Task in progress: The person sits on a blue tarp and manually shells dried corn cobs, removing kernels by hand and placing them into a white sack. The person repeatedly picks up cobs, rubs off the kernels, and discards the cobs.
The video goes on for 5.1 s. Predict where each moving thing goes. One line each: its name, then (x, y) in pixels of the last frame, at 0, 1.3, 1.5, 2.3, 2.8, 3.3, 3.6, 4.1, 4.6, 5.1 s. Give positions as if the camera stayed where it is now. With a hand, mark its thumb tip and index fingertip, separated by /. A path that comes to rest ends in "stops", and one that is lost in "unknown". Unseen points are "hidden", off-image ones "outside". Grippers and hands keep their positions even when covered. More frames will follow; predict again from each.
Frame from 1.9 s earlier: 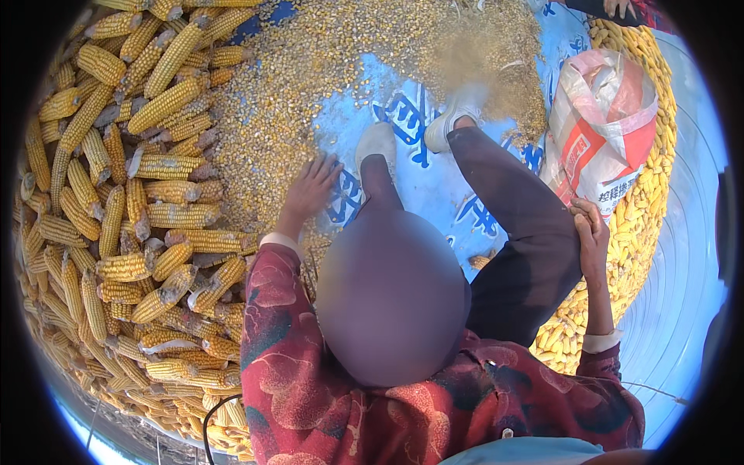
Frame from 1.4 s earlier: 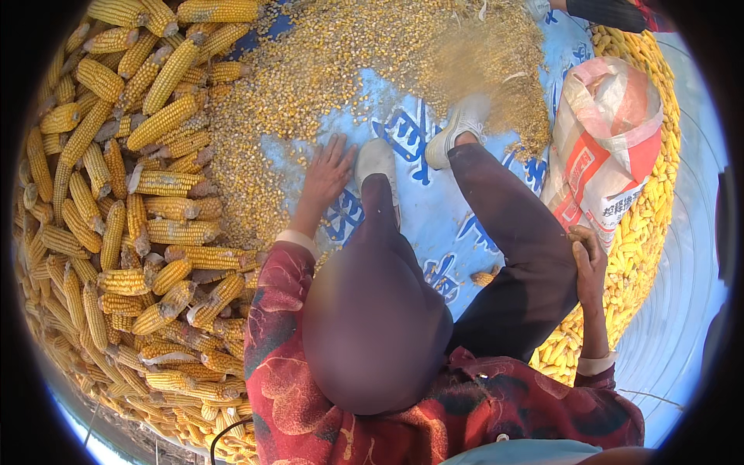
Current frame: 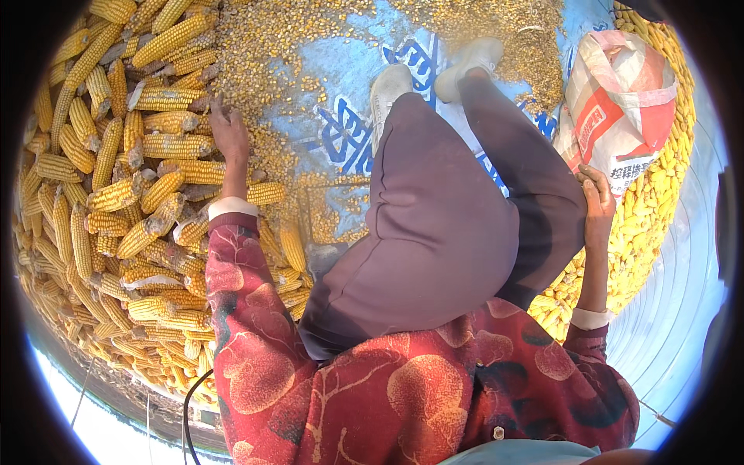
left hand: (241, 109)/(227, 94) (373, 51)/(376, 46) (276, 9)/outside (362, 36)/(366, 36) (381, 9)/(384, 10) outside outside (446, 50)/(449, 47) (436, 42)/(437, 36) (399, 32)/(404, 30)
right hand: (592, 181)/(585, 168) (584, 197)/(580, 183) (585, 197)/(580, 184) (585, 200)/(580, 186) (586, 204)/(579, 193) (587, 207)/(581, 194) (589, 216)/(587, 202) stops

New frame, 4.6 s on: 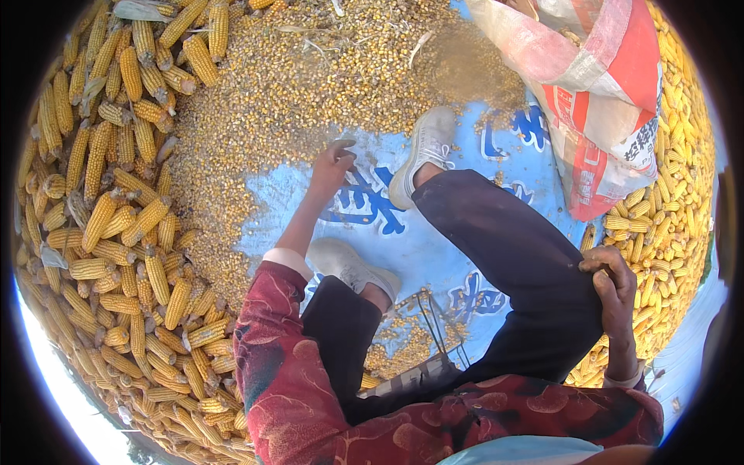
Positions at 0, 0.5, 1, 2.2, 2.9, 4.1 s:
slender orange-yellow corn cob: hidden hidden hidden (537, 264) (537, 264) (498, 135)
left hand: (351, 159)/(352, 143) (316, 178)/(321, 165) (355, 209)/(360, 203) (262, 308)/(259, 274) (258, 307)/(252, 276) (264, 316)/(259, 285)
right hand: (600, 280)/(592, 260) (599, 278)/(591, 258) (585, 293)/(576, 272) (509, 278)/(507, 278) (555, 264)/(567, 260) (483, 139)/(502, 130)

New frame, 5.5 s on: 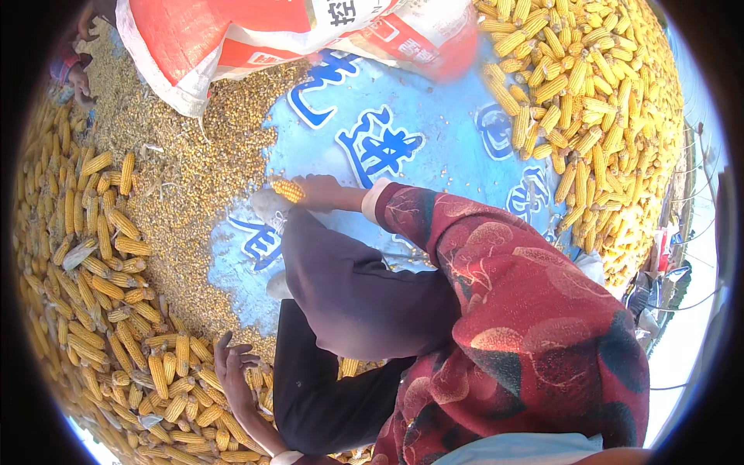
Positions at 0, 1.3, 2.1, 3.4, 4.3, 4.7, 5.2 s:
small folding metal stool: hidden (409, 310) (409, 310) (414, 341) (392, 331) (376, 349) (367, 339)
left hand: (232, 351)/(229, 333) (364, 357)/(350, 360) (371, 351)/(364, 345) (400, 350)/(412, 336) (374, 327)/(383, 311) (370, 341)/(383, 321) (357, 332)/(368, 319)
right hand: (307, 207)/(305, 185) (172, 234)/(162, 206) (202, 345)/(188, 327) (286, 275)/(288, 267) (189, 322)/(184, 306) (215, 252)/(210, 241) (132, 243)/(128, 231)

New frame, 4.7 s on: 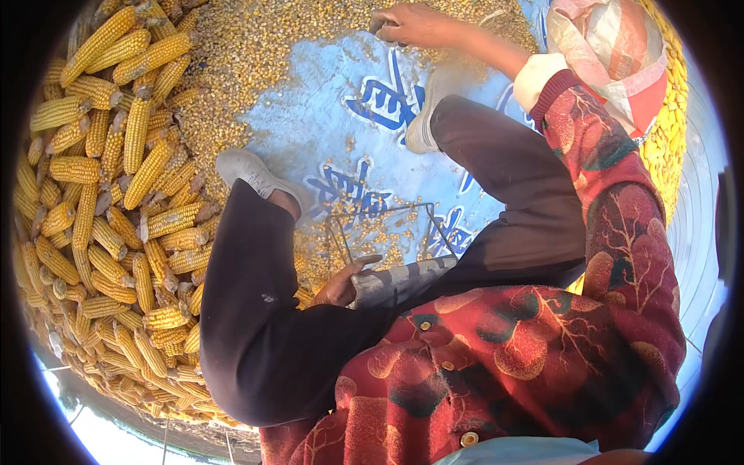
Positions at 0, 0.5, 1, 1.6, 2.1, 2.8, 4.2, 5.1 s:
small folding metal stool: (401, 279) (378, 263) (380, 274) stops
bunch of yellow and orange corn cobs: hidden hidden hidden hidden hidden hidden (177, 66) (192, 65)
large yellow corn cob with white stub: (100, 43) (100, 43) (100, 43) (100, 43) (122, 45) (245, 1) (314, 42) hidden
left hand: (361, 266)/(379, 261) (334, 247)/(348, 246) (244, 232)/(240, 217) (57, 137)/(49, 149) (86, 113)/(75, 120) (128, 113)/(116, 98) (178, 100)/(144, 91) (144, 77)/(165, 69)
right hand: (382, 41)/(376, 31) outside (361, 9)/outside outside outside outside (256, 0)/outside unknown

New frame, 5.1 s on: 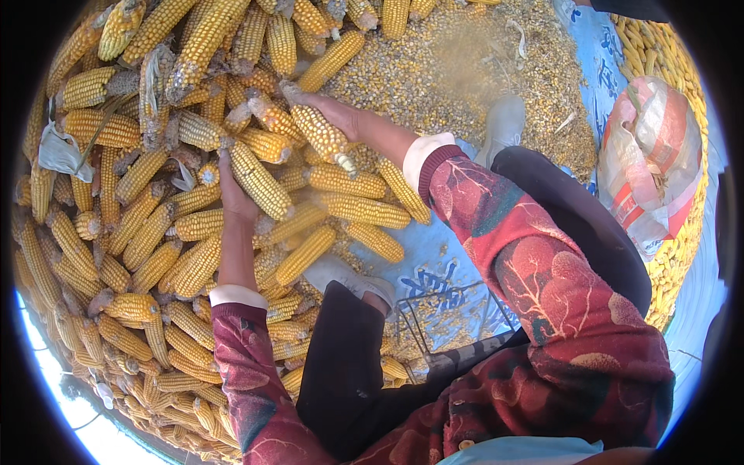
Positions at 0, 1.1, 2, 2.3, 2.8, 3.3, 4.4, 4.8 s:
bunch of yellow and orange corn cobs: (287, 149) (488, 363) hidden hidden hidden hidden hidden hidden
bunch of yellow corn cobs: (367, 207) (367, 207) (367, 207) (367, 207) (380, 201) (381, 247) hidden hidden
left hand: (226, 151)/(248, 143) (470, 329)/(433, 252) (341, 237)/(318, 229) (356, 223)/(328, 220) (351, 224)/(350, 214) (337, 236)/(357, 218) (297, 247)/(299, 241) (306, 247)/(302, 241)

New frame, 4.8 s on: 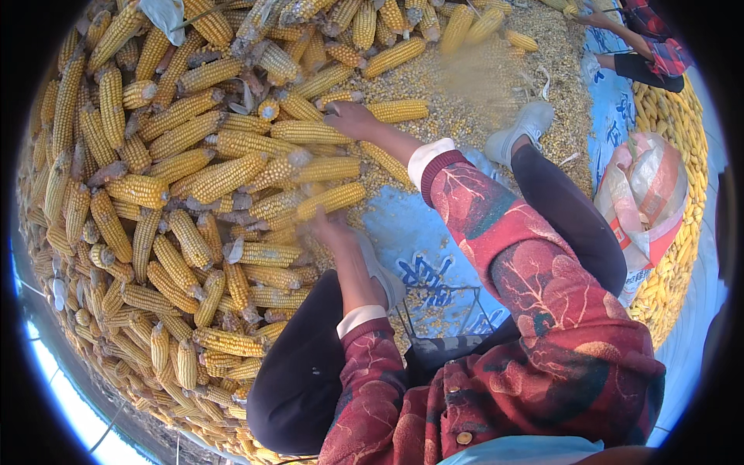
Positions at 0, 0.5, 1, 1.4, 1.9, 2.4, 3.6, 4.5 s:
bunch of long yellow corn cobs: (314, 142) (318, 154) (326, 165) (335, 174) (405, 200) hidden hidden hidden
left hand: (318, 208)/(314, 205) (312, 199)/(301, 203) (318, 189)/(307, 192) (321, 188)/(324, 180) (375, 185)/(390, 174) (687, 381)/(708, 331) (283, 154)/(247, 169) (306, 112)/(271, 111)
right hand: (322, 122)/(329, 109) (304, 124)/(329, 114) (320, 144)/(333, 143) (330, 165)/(339, 150) (420, 183)/(406, 154) (669, 295)/(669, 274) (308, 155)/(323, 158) (327, 92)/(322, 77)

